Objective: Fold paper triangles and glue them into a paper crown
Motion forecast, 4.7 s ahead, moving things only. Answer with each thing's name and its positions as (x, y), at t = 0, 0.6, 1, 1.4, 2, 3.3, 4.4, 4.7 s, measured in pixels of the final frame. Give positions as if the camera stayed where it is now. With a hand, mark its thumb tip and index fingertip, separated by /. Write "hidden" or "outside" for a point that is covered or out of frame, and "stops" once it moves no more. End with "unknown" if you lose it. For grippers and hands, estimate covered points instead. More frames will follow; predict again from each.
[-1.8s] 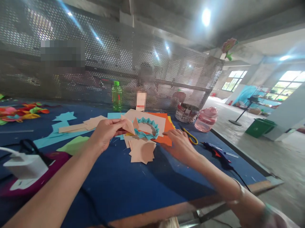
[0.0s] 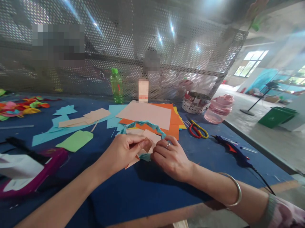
left hand: (148, 144)/(149, 150) (149, 144)/(150, 152) (150, 146)/(149, 155) (151, 147)/(150, 154) (152, 147)/(151, 156) (150, 153)/(153, 154) (158, 152)/(157, 146) (152, 143)/(150, 139)
right hand: (154, 153)/(157, 160) (152, 154)/(157, 159) (148, 155)/(157, 154) (148, 155)/(156, 154) (147, 156)/(156, 155) (147, 156)/(155, 154) (147, 157)/(153, 152) (148, 158)/(152, 152)

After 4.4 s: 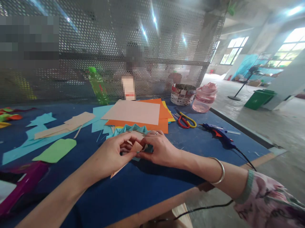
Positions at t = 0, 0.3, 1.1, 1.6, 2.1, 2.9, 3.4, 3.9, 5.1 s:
dark blue hot glue gun: (220, 135) (220, 135) (220, 135) (220, 135) (220, 135) (220, 135) (218, 134) (217, 133) (166, 150)
left hand: (144, 150)/(143, 144) (135, 142)/(135, 137) (121, 165)/(126, 138) (128, 160)/(129, 156) (129, 157)/(129, 160) (117, 151)/(126, 135) (112, 146)/(122, 134) (113, 150)/(123, 141) unknown
right hand: (136, 156)/(141, 150) (136, 157)/(140, 150) (137, 159)/(141, 150) (140, 160)/(139, 152) (139, 158)/(140, 156) (138, 156)/(140, 144) (188, 129)/(187, 132) (222, 141)/(228, 145) (166, 165)/(167, 155)

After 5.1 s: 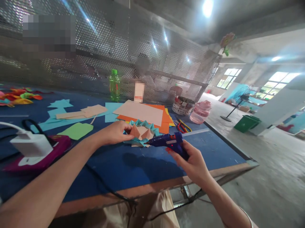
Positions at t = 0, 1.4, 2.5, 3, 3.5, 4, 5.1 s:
dark blue hot glue gun: (171, 141) (156, 143) (155, 144) (176, 141) (210, 132) (218, 135) (215, 138)
right hand: (170, 151)/(170, 146) (159, 149)/(158, 147) (158, 149)/(156, 143) (171, 151)/(171, 150) (205, 138)/(204, 138) (215, 140)/(214, 139) (213, 142)/(213, 141)

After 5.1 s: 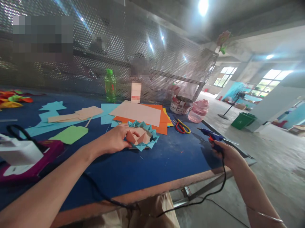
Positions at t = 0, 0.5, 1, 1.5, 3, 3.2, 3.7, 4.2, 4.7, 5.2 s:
blue paper crown ring: (142, 136) (138, 134) (137, 135) (138, 135) (133, 118) stops
folded peach paper triangle: (144, 138) (137, 135) (136, 135) (136, 137) (134, 118) stops
peach paper square: hidden hidden hidden hidden (141, 139) (141, 139) (140, 138) (140, 133) (140, 130) (143, 131)
left hand: (130, 144)/(139, 140) (126, 136)/(134, 132) (125, 138)/(128, 138) (127, 138)/(129, 140) (133, 138)/(134, 139) (134, 141)/(135, 139) (141, 138)/(138, 128) (139, 133)/(135, 134) (141, 134)/(138, 135) (144, 134)/(141, 134)
right hand: (212, 141)/(211, 141) (211, 140)/(212, 139) (210, 142)/(215, 145) (154, 131)/(156, 131) (147, 126)/(148, 127) (145, 139)/(147, 133) (147, 135)/(148, 136) (154, 132)/(150, 122) (146, 133)/(147, 134) (149, 129)/(155, 133)

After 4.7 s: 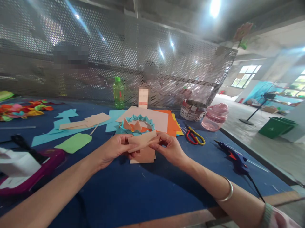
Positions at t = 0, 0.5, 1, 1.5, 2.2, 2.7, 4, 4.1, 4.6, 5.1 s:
left hand: (143, 146)/(141, 146) (146, 146)/(144, 145) (145, 146)/(144, 145) (146, 147)/(143, 144) (147, 149)/(143, 149) (147, 149)/(143, 149) (144, 151)/(142, 146) (144, 150)/(142, 145) (142, 151)/(140, 147) (139, 153)/(140, 146)
right hand: (149, 145)/(151, 146) (153, 140)/(161, 144) (152, 141)/(157, 131) (152, 141)/(155, 143) (151, 142)/(154, 144) (149, 144)/(154, 144) (150, 146)/(154, 137) (150, 144)/(155, 135) (151, 143)/(155, 135) (153, 142)/(156, 134)

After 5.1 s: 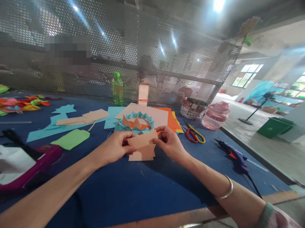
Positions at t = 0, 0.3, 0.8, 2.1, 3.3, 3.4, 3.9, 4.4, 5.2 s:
peach paper square: (142, 140) (142, 139) (142, 143) (140, 155) (138, 156) (138, 156) (138, 156) (138, 155) (140, 154)
left hand: (138, 150)/(139, 143) (137, 150)/(137, 141) (135, 151)/(139, 146) (137, 151)/(142, 143) (138, 160)/(138, 154) (140, 161)/(138, 154) stops
right hand: (152, 139)/(155, 132) (153, 137)/(158, 128) (155, 138)/(153, 134) (148, 163)/(145, 162) (141, 162)/(146, 162) (142, 161)/(146, 162) (143, 160)/(147, 162) (143, 160)/(147, 161) (144, 163)/(151, 152)

